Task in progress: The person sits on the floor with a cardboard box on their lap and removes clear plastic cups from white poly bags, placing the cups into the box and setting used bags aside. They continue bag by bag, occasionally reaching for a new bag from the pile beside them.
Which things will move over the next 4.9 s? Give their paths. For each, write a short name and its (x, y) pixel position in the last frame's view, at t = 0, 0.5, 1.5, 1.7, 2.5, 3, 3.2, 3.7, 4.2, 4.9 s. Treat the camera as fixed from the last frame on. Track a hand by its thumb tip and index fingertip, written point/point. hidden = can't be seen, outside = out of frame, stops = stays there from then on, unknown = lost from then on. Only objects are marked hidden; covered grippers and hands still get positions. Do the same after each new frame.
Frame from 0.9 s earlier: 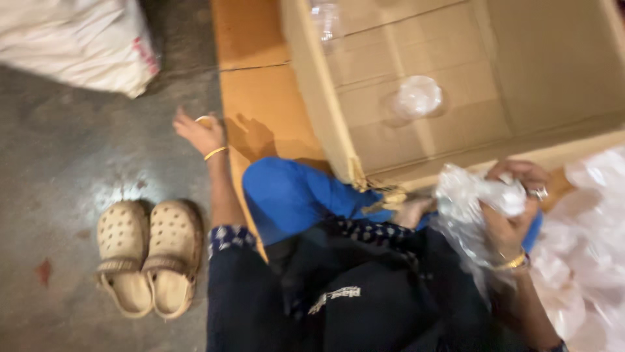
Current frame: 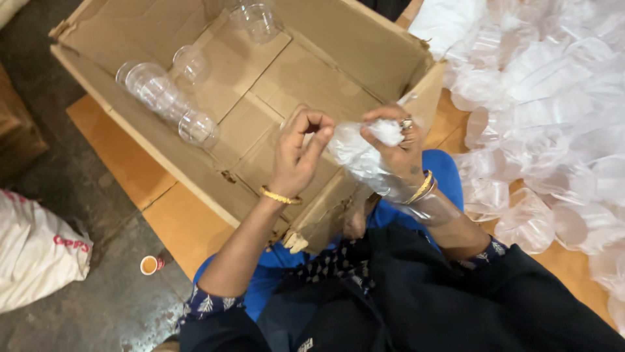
clear plastic cup: (297, 129) (297, 129) (297, 129) (297, 129) (303, 127) (304, 122) (277, 92) (392, 218) hidden hidden
single clear poly bag: hidden (347, 146) (339, 150) (329, 179) (309, 120) (310, 122) (280, 87) (384, 188) hidden hidden
bunch of white poly bags: (366, 154) (374, 164) (374, 167) (396, 179) (362, 100) (362, 117) (345, 94) (400, 71) (624, 98) (345, 76)
left hand: (333, 127)/(332, 123) (352, 145)/(345, 130) (322, 146)/(319, 143) (288, 153)/(291, 149) (284, 115)/(287, 118) (285, 108)/(295, 108) (253, 87)/(269, 78) (375, 212)/(397, 172) (355, 170)/(359, 147) (178, 55)/(166, 58)
right hand: (361, 132)/(370, 126) (359, 129)/(368, 123) (367, 111)/(355, 127) (355, 155)/(368, 162) (313, 88)/(319, 88) (308, 108)/(318, 106) (277, 62)/(287, 60) (375, 118)/(366, 109) (601, 97)/(621, 82) (332, 43)/(334, 36)

